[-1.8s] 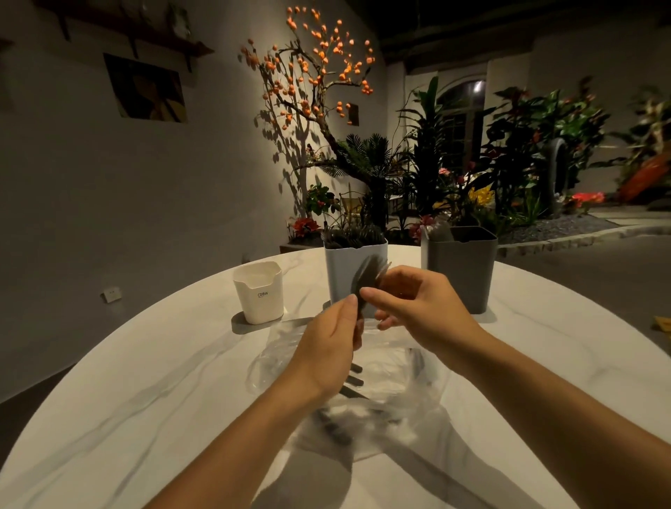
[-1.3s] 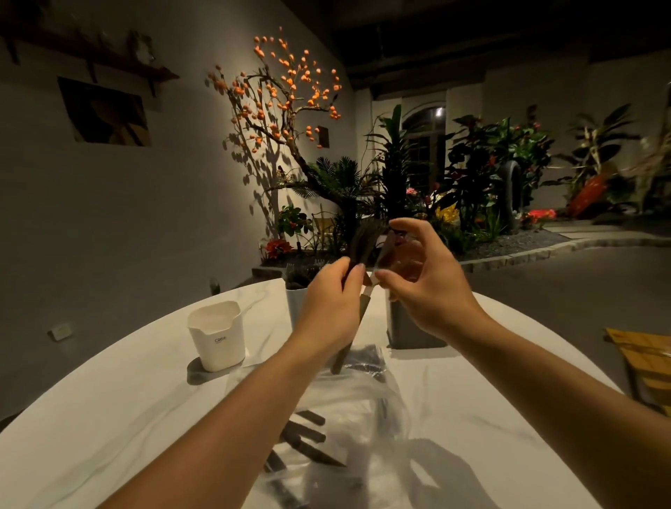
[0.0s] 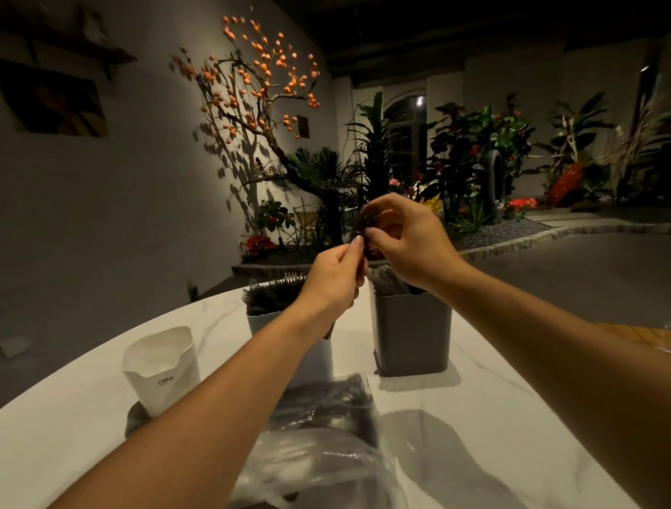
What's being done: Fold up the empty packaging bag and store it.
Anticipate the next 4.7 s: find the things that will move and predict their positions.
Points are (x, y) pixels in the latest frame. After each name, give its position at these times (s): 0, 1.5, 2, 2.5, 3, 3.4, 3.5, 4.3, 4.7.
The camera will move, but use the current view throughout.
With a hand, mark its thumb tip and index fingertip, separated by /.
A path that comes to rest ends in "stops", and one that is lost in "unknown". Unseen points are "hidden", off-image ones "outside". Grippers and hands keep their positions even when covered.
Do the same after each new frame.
bunch of dark plastic forks: (358, 252) (273, 290) (267, 299) hidden hidden hidden hidden hidden hidden
left hand: (359, 237)/(367, 270) (255, 270)/(268, 272) (229, 281)/(247, 274) (196, 354)/(221, 397) (206, 483)/(230, 454) outside/(251, 503) outside/(263, 500) outside/(269, 493) outside/(252, 462)
right hand: (366, 229)/(361, 207) (279, 277)/(273, 265) (286, 298)/(272, 279) (230, 411)/(247, 441) outside/(242, 506) outside/(262, 489) outside/(259, 491) outside outside/(239, 499)

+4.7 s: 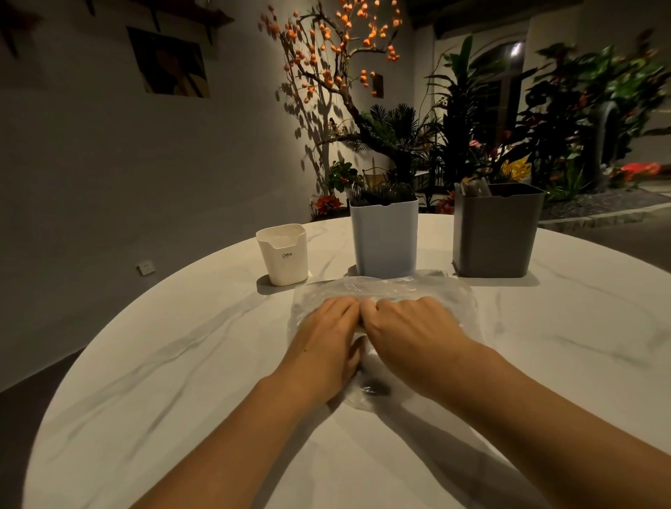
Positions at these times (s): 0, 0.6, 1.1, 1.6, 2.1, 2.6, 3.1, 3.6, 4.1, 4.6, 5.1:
bunch of dark plastic knives: (361, 323) (379, 325) (364, 296) (343, 265) (312, 282) (325, 280) (347, 252) (343, 249) (362, 276) (367, 277) (385, 251)
left hand: (370, 334)/(364, 292) (370, 332)/(372, 317) (351, 301)/(355, 298) (357, 254)/(368, 266) (297, 241)/(322, 249) (315, 249)/(341, 260) (337, 277)/(342, 249) (349, 256)/(347, 259) (380, 287)/(394, 289) (374, 291)/(386, 296) (386, 230)/(397, 274)
right hand: (361, 327)/(358, 305) (386, 325)/(391, 312) (370, 290)/(370, 277) (402, 233)/(368, 268) (350, 310)/(335, 332) (354, 291)/(334, 320) (378, 274)/(361, 295) (403, 218)/(359, 249) (351, 282)/(346, 263) (349, 266)/(346, 260) (386, 207)/(382, 187)

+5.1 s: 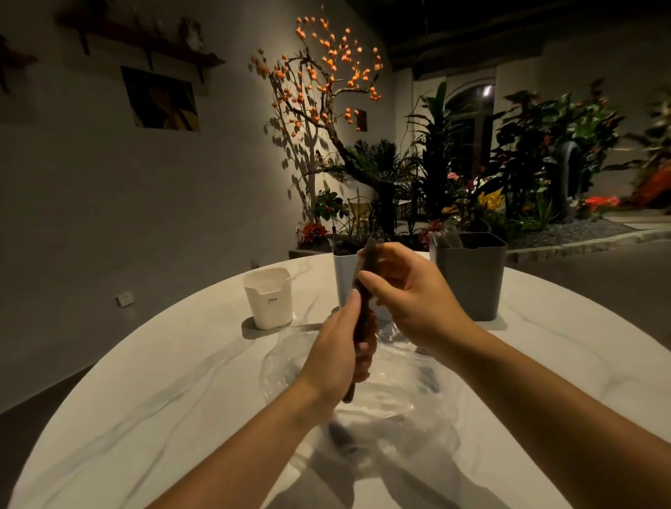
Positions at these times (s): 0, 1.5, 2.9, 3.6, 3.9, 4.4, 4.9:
clear plastic packaging bag: (372, 397) (372, 397) (372, 397) (365, 361) (363, 365) (365, 377) (369, 382)
bunch of dark plastic knives: (361, 315) (436, 181) hidden hidden hidden hidden hidden
bunch of dark plastic knives: hidden hidden hidden hidden (340, 354) (347, 384) (355, 386)
left hand: (362, 293)/(372, 334) (441, 180)/(445, 179) (340, 306)/(350, 340) (324, 346)/(333, 290) (320, 341)/(328, 293) (326, 359)/(348, 342) (318, 356)/(336, 347)
right hand: (361, 272)/(358, 252) (438, 158)/(432, 123) (369, 339)/(367, 362) (330, 364)/(352, 347) (318, 367)/(342, 331) (342, 400)/(341, 383) (371, 394)/(368, 379)

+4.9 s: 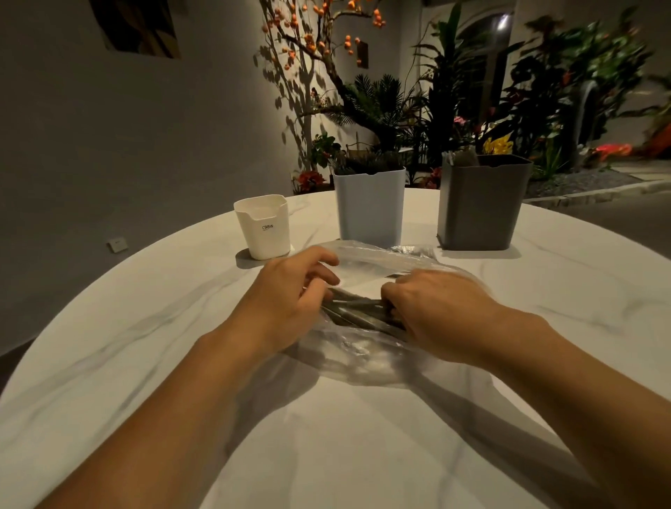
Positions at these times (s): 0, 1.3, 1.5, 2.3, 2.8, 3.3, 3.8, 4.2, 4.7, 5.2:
clear plastic packaging bag: (372, 313) (374, 331) stops
bunch of dark plastic knives: (362, 306) (330, 254) (327, 253) (351, 257) (369, 260) (398, 211) (476, 124) (522, 63) (475, 156) hidden
left hand: (320, 275)/(341, 265) (315, 223)/(353, 231) (305, 218)/(339, 220) (364, 235)/(382, 253) (380, 230)/(394, 249) (412, 174)/(441, 193) (490, 82)/(501, 108) (538, 35)/(536, 53) (456, 104)/(465, 102) (438, 113)/(451, 113)
right hand: (379, 314)/(375, 300) (363, 269)/(343, 271) (364, 271)/(349, 272) (349, 214)/(344, 183) (360, 201)/(350, 186) (396, 138)/(389, 123) (491, 48)/outside (546, 15)/outside (491, 131)/(476, 111) (469, 114)/(459, 122)

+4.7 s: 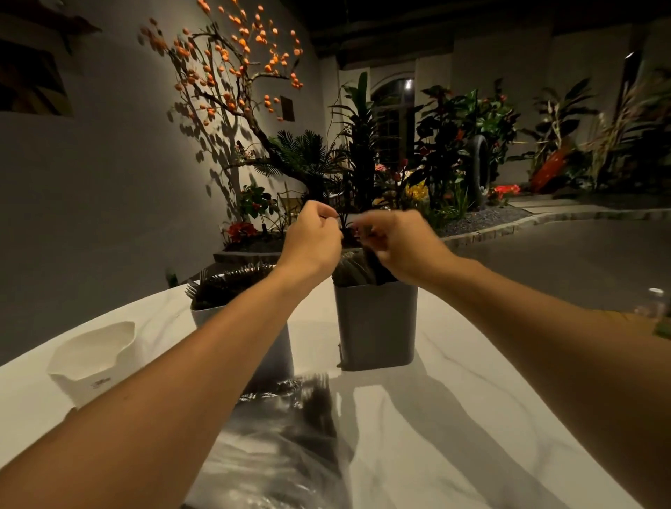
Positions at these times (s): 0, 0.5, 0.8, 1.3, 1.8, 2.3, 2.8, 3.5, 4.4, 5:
clear plastic packaging bag: (267, 467) (267, 467) (267, 467) (275, 449) (267, 458) (259, 471) (262, 476) (272, 480) stops
bunch of dark plastic knives: outside outside outside outside outside outside outside outside outside (135, 505)
left hand: (327, 217)/(338, 213) (291, 247)/(308, 246) (157, 369)/(182, 417) outside/(155, 462) outside/(150, 472) outside/(104, 508) (57, 504)/(116, 495) outside/(151, 490) outside (154, 480)/(205, 502)
right hand: (371, 242)/(353, 219) (324, 255)/(317, 258) (172, 467)/outside outside outside outside outside outside outside/(66, 433) (114, 450)/(91, 351)

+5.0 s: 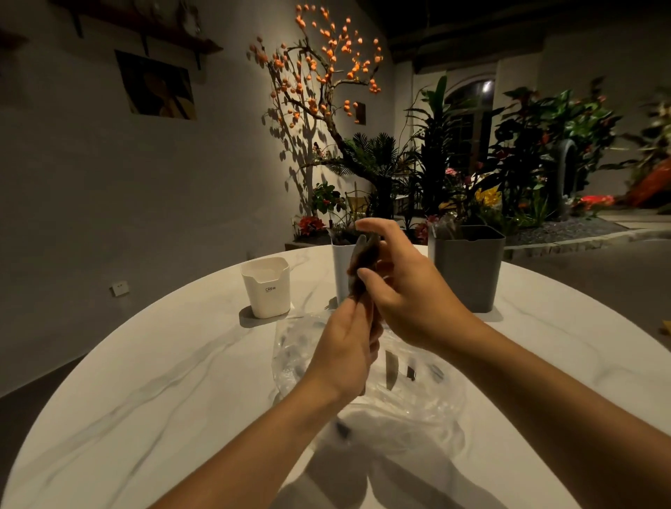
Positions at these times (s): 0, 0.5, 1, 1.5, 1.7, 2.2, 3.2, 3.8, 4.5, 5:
clear plastic packaging bag: (377, 386) (377, 386) (377, 386) (377, 386) (377, 386) (377, 386) (374, 360) (374, 370) (369, 376) (369, 375)
bunch of dark plastic knives: (362, 299) (409, 287) (456, 209) (470, 181) (466, 198) (451, 226) hidden hidden hidden hidden
left hand: (365, 295)/(389, 311) (416, 264)/(429, 293) (471, 202)/(475, 203) (482, 169)/(485, 163) (477, 189)/(477, 187) (420, 216)/(442, 204) (367, 355)/(371, 290) (361, 356)/(364, 313) (360, 364)/(371, 340) (364, 362)/(374, 359)
right hand: (358, 268)/(352, 220) (411, 242)/(396, 206) (462, 195)/(456, 154) (478, 146)/(477, 127) (468, 177)/(464, 154) (470, 213)/(448, 201) (383, 382)/(388, 383) (371, 378)/(373, 345) (376, 387)/(363, 366) (371, 384)/(362, 364)

